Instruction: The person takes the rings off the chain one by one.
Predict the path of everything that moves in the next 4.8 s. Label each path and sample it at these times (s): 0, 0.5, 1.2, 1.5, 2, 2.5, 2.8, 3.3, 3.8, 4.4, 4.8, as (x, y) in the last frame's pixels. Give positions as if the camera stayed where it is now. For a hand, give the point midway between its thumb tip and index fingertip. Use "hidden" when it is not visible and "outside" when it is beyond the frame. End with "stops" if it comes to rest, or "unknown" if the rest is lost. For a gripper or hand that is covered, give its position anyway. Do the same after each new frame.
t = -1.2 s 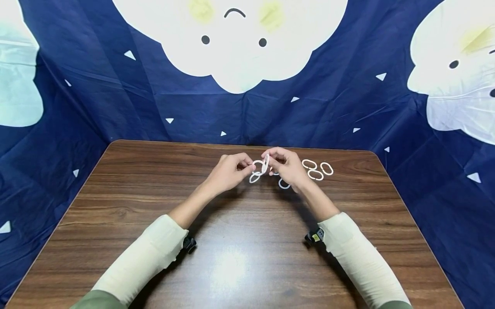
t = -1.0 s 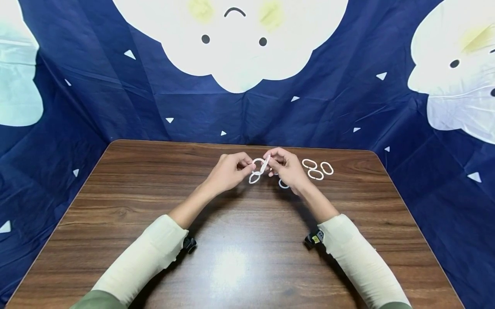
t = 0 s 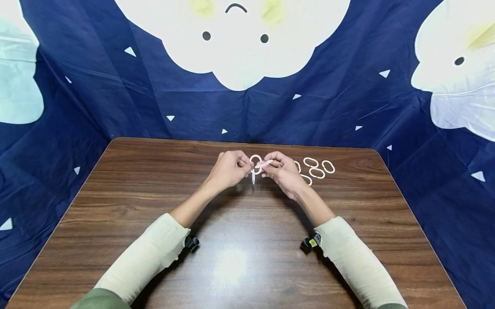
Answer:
white plastic oval ring: (264, 163) (267, 162) (275, 153) (277, 156) (274, 169) (272, 176) (270, 178) (266, 180) stops
right hand: (256, 164) (259, 162) (270, 156) (274, 159) (270, 171) (266, 177) (266, 180) (268, 178) (267, 168) (264, 160) (258, 159)

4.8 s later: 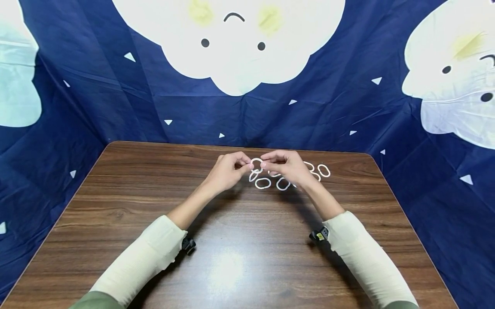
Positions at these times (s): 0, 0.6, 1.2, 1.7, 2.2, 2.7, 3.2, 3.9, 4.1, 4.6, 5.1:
white plastic oval ring: (254, 175) (253, 176) (253, 173) (252, 173) (252, 175) (252, 177) (252, 174) (248, 172) (248, 173) stops
left hand: (246, 166) (245, 166) (242, 166) (242, 169) (245, 171) (246, 175) (243, 174) (239, 174) (238, 175) (238, 175) (234, 175)

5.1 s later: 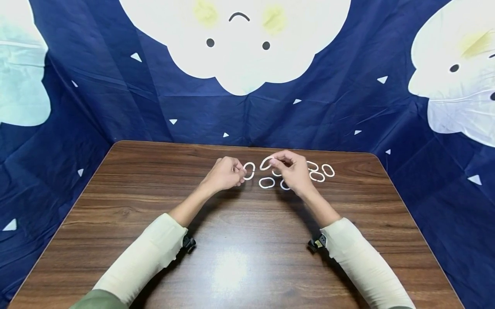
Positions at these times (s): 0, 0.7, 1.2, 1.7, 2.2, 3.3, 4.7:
white plastic oval ring: (268, 163) (272, 161) (269, 165) (267, 168) (265, 170) stops
white plastic oval ring: (248, 171) (249, 172) (247, 174) (246, 177) stops
left hand: (238, 174) (239, 173) (237, 175) (236, 179) (235, 180) (233, 180) (227, 178)
right hand: (263, 160) (268, 157) (266, 162) (264, 165) (262, 167) (272, 167) (298, 173)

